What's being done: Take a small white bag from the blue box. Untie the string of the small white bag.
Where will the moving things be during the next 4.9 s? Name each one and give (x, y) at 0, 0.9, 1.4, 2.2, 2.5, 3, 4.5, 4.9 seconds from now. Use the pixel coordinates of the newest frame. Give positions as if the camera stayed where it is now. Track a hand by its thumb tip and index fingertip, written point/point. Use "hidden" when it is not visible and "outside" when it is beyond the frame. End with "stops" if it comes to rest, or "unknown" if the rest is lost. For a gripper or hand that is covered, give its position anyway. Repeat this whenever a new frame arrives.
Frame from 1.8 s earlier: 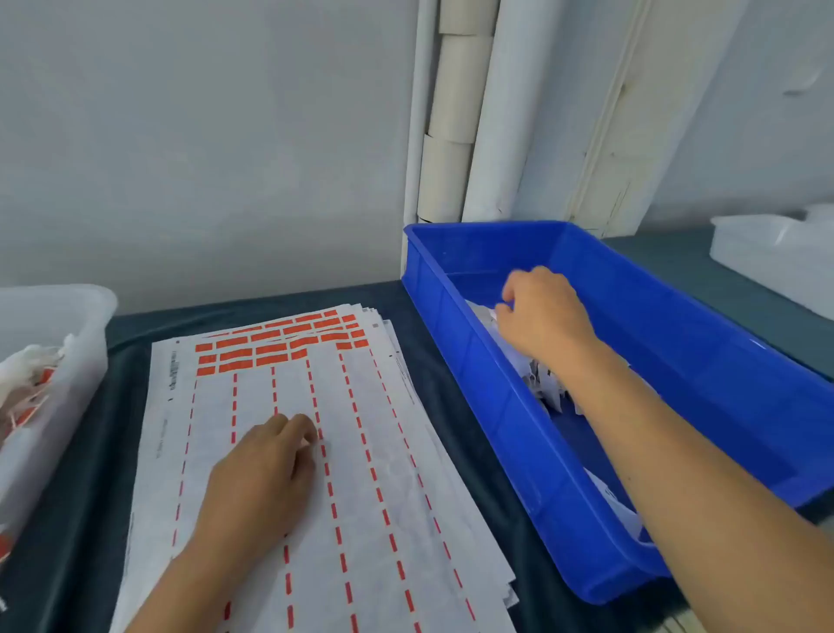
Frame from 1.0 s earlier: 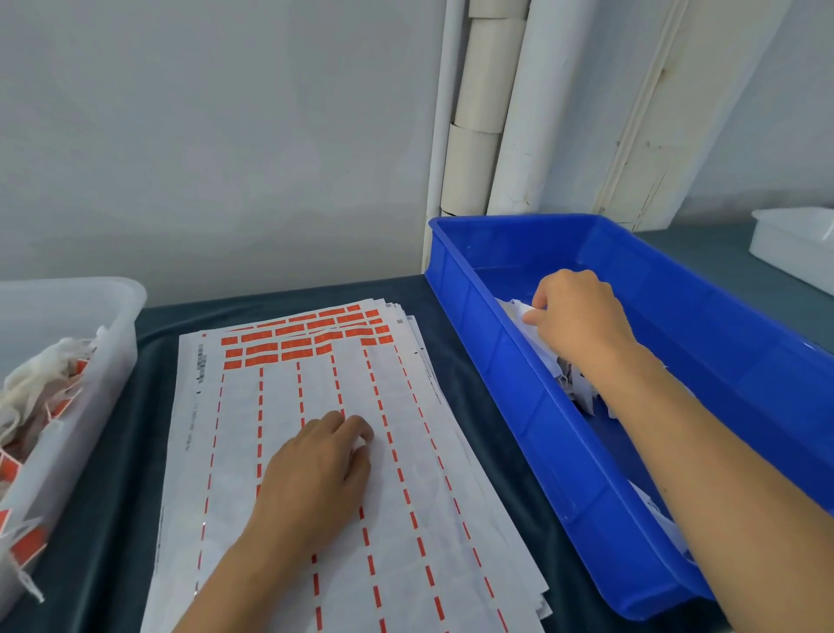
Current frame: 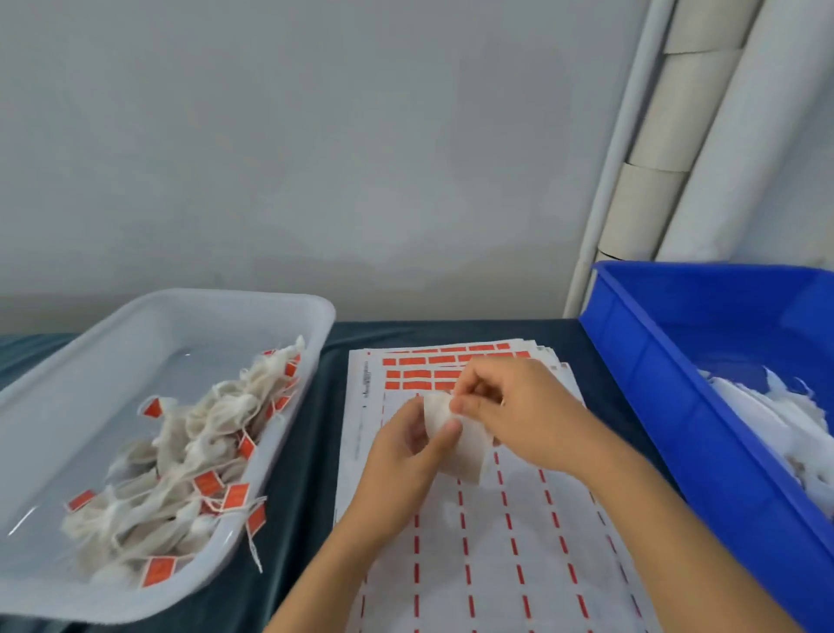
small white drawstring bag: (457, 437) (429, 449) (451, 468) (439, 455) (434, 460) (432, 447) (429, 460) (435, 459)
left hand: (458, 416)/(459, 412) (451, 435)/(446, 427) (464, 448)/(454, 486) (435, 425)/(447, 458) (431, 430)/(449, 451) (429, 424)/(440, 441) (444, 445)/(447, 458) (444, 449)/(446, 456)
right hand: (451, 399)/(453, 404) (469, 416)/(466, 419) (524, 398)/(527, 409) (461, 430)/(454, 419) (475, 415)/(474, 405) (459, 432)/(460, 425) (447, 438)/(446, 434) (459, 433)/(453, 436)

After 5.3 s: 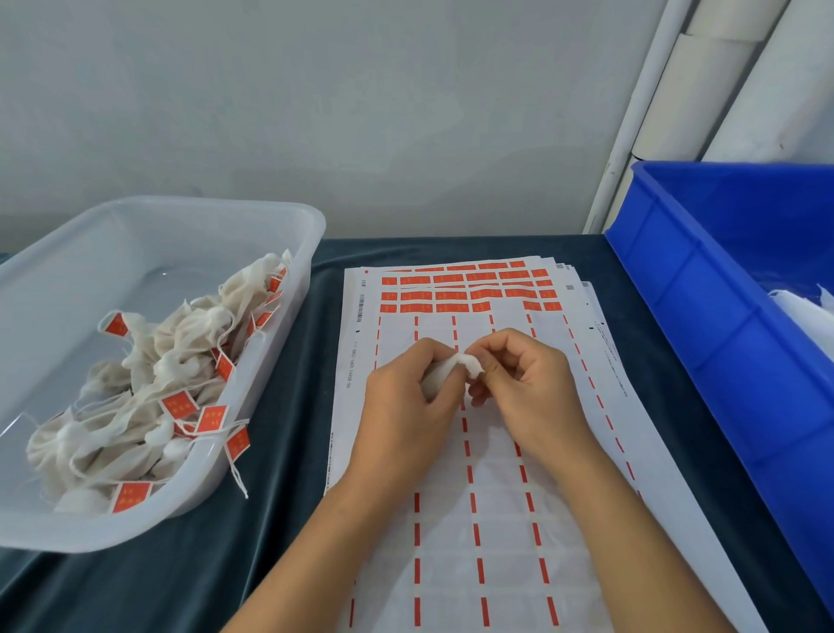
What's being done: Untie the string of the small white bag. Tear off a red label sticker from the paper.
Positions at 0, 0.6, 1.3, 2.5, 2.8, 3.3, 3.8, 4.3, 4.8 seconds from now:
small white drawstring bag: (447, 373) (433, 361) (444, 365) (438, 371) (444, 374) (433, 378) (436, 378) (446, 410) (454, 403)
red label sticker: (542, 305) (542, 305) (542, 305) (542, 305) (542, 305) (542, 305) (542, 305) (542, 305) (521, 307)
left hand: (461, 359)/(464, 365) (444, 342)/(456, 360) (452, 345)/(469, 382) (455, 347)/(462, 327) (457, 357)/(478, 365) (466, 357)/(473, 356) (462, 357)/(474, 368) stops
right hand: (471, 349)/(464, 353) (456, 366)/(450, 362) (469, 347)/(465, 342) (476, 351)/(478, 351) (499, 344)/(503, 343) (499, 339)/(496, 342) (506, 333)/(507, 313) (555, 273)/(546, 286) (497, 301)/(527, 301)

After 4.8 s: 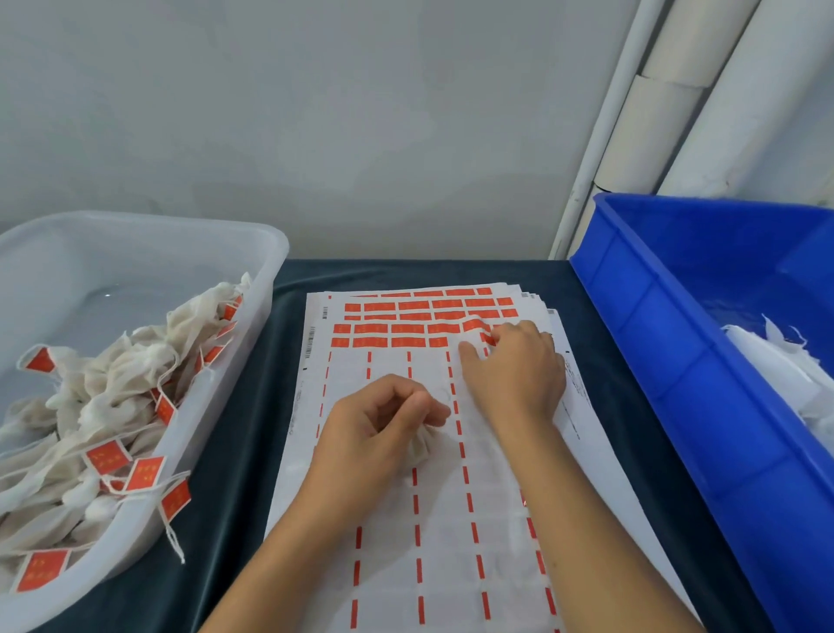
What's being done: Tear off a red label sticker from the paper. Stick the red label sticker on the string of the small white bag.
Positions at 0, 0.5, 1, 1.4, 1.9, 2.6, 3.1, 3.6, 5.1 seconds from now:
red label sticker: (489, 338) (494, 340) (498, 335) (502, 333) (505, 318) (461, 327) (467, 399) (451, 408) (426, 400)
left hand: (426, 395)/(443, 409) (433, 400)/(447, 413) (430, 400)/(446, 413) (430, 402)/(445, 411) (425, 397)/(435, 401) (418, 393)/(430, 399) (420, 391)/(430, 398) (418, 389)/(435, 400) (411, 387)/(423, 402)
right hand: (465, 330)/(494, 330) (483, 326)/(493, 334) (490, 322)/(494, 336) (491, 325)/(493, 338) (530, 307)/(530, 319) (457, 342)/(454, 337) (455, 385)/(449, 380) (446, 390)/(437, 388) (464, 389)/(447, 363)

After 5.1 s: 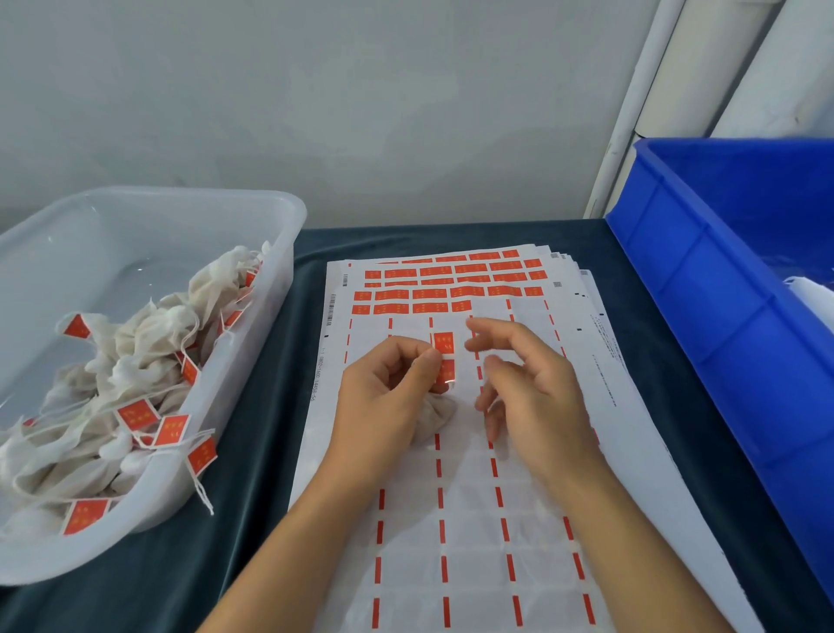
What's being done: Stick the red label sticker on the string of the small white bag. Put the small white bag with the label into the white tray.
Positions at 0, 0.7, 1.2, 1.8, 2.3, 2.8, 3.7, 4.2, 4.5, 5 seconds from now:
small white drawstring bag: (434, 415) (432, 420) (431, 413) (410, 386) (406, 385) (406, 389) (404, 388) (406, 388) (405, 386) (415, 384)
red label sticker: (444, 356) (444, 357) (454, 363) (457, 364) (459, 374) (461, 377) (458, 370) (461, 382) (458, 383) (461, 355)
left hand: (432, 348)/(444, 364) (438, 350)/(443, 364) (446, 358)/(451, 366) (460, 366)/(464, 350) (456, 362)/(459, 353) (453, 364)/(465, 368) (448, 360)/(460, 369) (453, 367)/(463, 374) (446, 368)/(457, 378) (444, 361)/(438, 348)
right hand: (488, 350)/(469, 323) (462, 361)/(454, 360) (461, 362)/(455, 364) (470, 363)/(464, 369) (479, 351)/(477, 354) (480, 350)/(475, 354) (456, 375)/(454, 356) (465, 365)/(461, 372) (464, 367)/(460, 375) (470, 345)/(470, 345)

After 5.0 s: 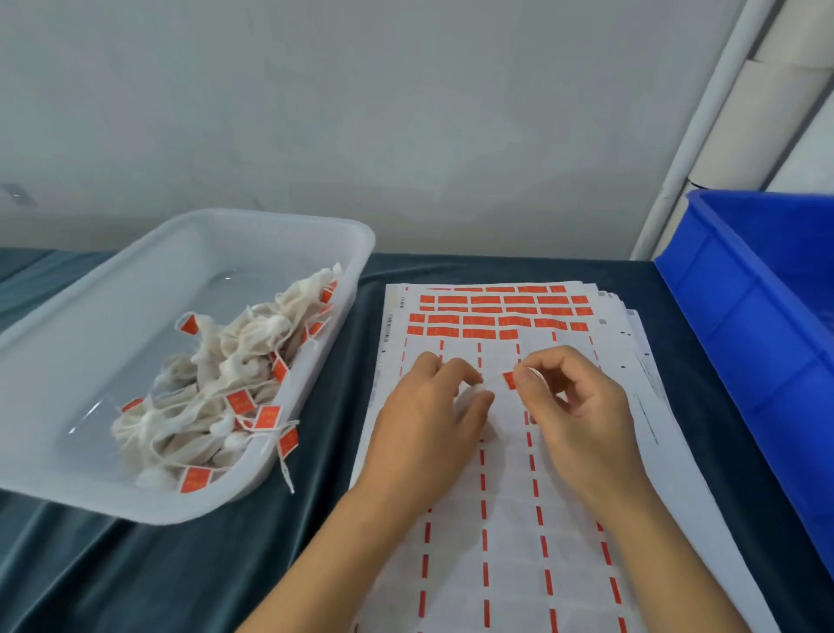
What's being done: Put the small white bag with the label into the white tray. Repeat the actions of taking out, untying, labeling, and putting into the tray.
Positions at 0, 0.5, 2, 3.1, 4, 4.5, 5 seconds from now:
small white drawstring bag: (467, 402) (280, 326) hidden hidden (191, 382) stops
red label sticker: (511, 380) (326, 304) hidden hidden (196, 356) stops
small white drawstring bag: hidden hidden outside outside (519, 397) (522, 418) (531, 389)
left hand: (494, 384)/(488, 371) (296, 293)/(295, 303) (571, 435)/(585, 419) (583, 432)/(587, 399) (514, 386)/(516, 402) (522, 378)/(524, 409) (548, 379)/(547, 414)
right hand: (520, 372)/(520, 371) (319, 295)/(309, 304) (571, 405)/(578, 425) outside (506, 357)/(512, 360) (525, 322)/(524, 328) (590, 292)/(576, 297)

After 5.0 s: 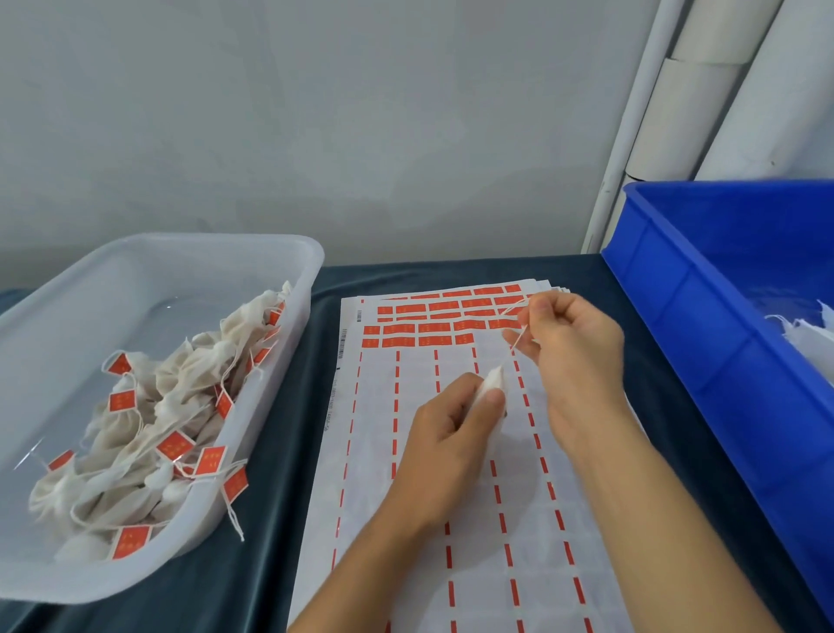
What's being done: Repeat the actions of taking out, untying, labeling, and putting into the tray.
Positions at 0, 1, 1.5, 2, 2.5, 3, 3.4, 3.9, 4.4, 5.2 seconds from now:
small white drawstring bag: (490, 395) (484, 425) (502, 438) (450, 412) (458, 405) (455, 405) (470, 412) (461, 404) (455, 397) (453, 401)
left hand: (505, 384)/(507, 419) (493, 384)/(515, 422) (500, 408)/(518, 423) (465, 378)/(488, 402) (473, 374)/(490, 403) (475, 400)/(478, 408) (475, 402)/(479, 415) (478, 394)/(485, 400) (470, 388)/(478, 391) (470, 385)/(479, 398)
right hand: (539, 293)/(526, 298) (498, 377)/(481, 358) (515, 369)/(510, 342) (500, 377)/(498, 368) (483, 383)/(484, 390) (477, 392)/(481, 398) (484, 397)/(488, 398) (482, 391)/(481, 397) (482, 392)/(478, 401) (478, 389)/(473, 376)

